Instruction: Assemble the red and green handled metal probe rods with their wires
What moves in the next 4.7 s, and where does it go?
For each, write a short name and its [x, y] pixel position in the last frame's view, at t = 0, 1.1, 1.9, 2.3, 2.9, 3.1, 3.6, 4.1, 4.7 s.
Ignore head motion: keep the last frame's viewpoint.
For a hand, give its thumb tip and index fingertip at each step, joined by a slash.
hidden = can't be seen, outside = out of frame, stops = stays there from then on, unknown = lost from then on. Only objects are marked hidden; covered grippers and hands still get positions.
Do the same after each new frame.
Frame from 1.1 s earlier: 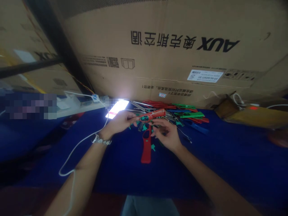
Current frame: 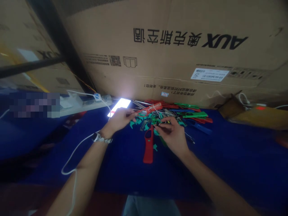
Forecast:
red plastic handle shell: [151, 109] [157, 117] [158, 116] [158, 117] [158, 118] [157, 117] [165, 110] [165, 105] [160, 100]
small black igniter with white wire: [158, 122] [158, 123] [154, 124] [153, 125] [153, 126] [155, 121] [147, 122] hidden hidden
left hand: [138, 114]/[135, 121] [143, 122]/[140, 127] [143, 122]/[139, 127] [143, 122]/[140, 128] [143, 122]/[140, 127] [143, 122]/[140, 128] [150, 119]/[149, 124] [155, 117]/[153, 122] [152, 114]/[152, 118]
right hand: [155, 127]/[161, 123] [161, 125]/[159, 124] [161, 120]/[157, 120] [160, 123]/[157, 120] [158, 124]/[163, 125] [162, 122]/[164, 123] [153, 126]/[150, 129] [160, 120]/[154, 118] [156, 126]/[151, 122]

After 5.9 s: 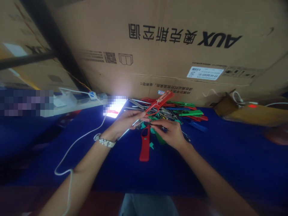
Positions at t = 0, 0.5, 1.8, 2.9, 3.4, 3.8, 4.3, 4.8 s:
red plastic handle shell: [160, 103] [156, 121] [154, 122] [152, 120] [153, 121] [153, 120] [157, 122] [155, 123]
small black igniter with white wire: hidden [150, 120] [149, 124] [147, 129] [149, 125] stops
left hand: [148, 113]/[149, 118] [146, 124]/[147, 128] [144, 125]/[141, 131] stops
right hand: [153, 126]/[150, 125] [159, 123]/[158, 122] [161, 126]/[158, 125] [151, 129]/[150, 126] [157, 125]/[152, 122] [159, 126]/[156, 126] [159, 126]/[161, 127] [159, 126]/[155, 125]

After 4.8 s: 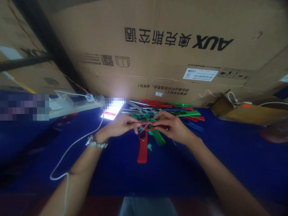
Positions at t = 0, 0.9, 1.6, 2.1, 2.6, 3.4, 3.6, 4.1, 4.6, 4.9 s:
red plastic handle shell: [152, 124] [152, 123] [150, 121] [152, 118] [149, 110] [153, 113] [153, 110] [153, 112] [154, 111] [153, 107]
small black igniter with white wire: [148, 125] [148, 126] [147, 125] [167, 132] [146, 133] [143, 129] [145, 125] [153, 121] [154, 123] [150, 129]
left hand: [141, 126]/[138, 132] [141, 125]/[138, 133] [140, 124]/[137, 131] [138, 120]/[135, 127] [135, 115]/[134, 119] [138, 118]/[136, 123] [137, 117]/[136, 121] [139, 117]/[137, 122] [141, 117]/[140, 122] [141, 116]/[140, 120]
right hand: [156, 127]/[153, 127] [156, 128]/[154, 126] [156, 126]/[154, 126] [166, 119]/[164, 118] [154, 135]/[153, 136] [153, 131]/[155, 129] [154, 128]/[155, 128] [160, 120]/[161, 120] [161, 119]/[161, 114] [156, 125]/[155, 120]

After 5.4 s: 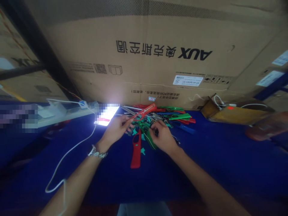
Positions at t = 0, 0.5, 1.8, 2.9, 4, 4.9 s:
red plastic handle shell: [145, 112] [147, 113] [148, 110] [151, 111] [152, 111] [154, 117]
left hand: [134, 120]/[132, 124] [135, 121]/[133, 125] [137, 120]/[134, 124] [139, 122]/[138, 125] [140, 124]/[139, 129] [140, 125]/[139, 128]
right hand: [151, 130]/[150, 131] [143, 133]/[147, 135] [145, 116]/[147, 117] [148, 116]/[149, 118] [150, 116]/[150, 116] [149, 120]/[150, 122]

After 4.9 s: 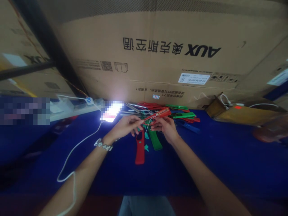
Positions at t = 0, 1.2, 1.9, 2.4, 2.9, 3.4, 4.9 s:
silver metal probe rod: hidden hidden [120, 133] [118, 134] [117, 135] [116, 137] hidden
left hand: [145, 122]/[143, 125] [141, 125]/[143, 123] [150, 126]/[149, 123] [148, 121]/[149, 122] [149, 122]/[150, 123] [146, 120]/[148, 121] [146, 119]/[147, 120]

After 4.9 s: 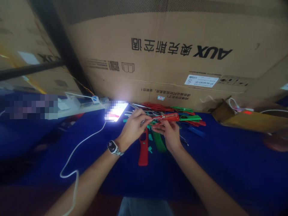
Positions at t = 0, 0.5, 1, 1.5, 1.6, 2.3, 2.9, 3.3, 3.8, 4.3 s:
left hand: [151, 120]/[152, 121] [151, 119]/[151, 119] [146, 125]/[145, 116] [141, 120]/[144, 115] [142, 120]/[145, 116] [141, 118]/[144, 115] [145, 125]/[147, 118] [147, 125]/[147, 126] [151, 123]/[151, 122] [149, 122]/[150, 122]

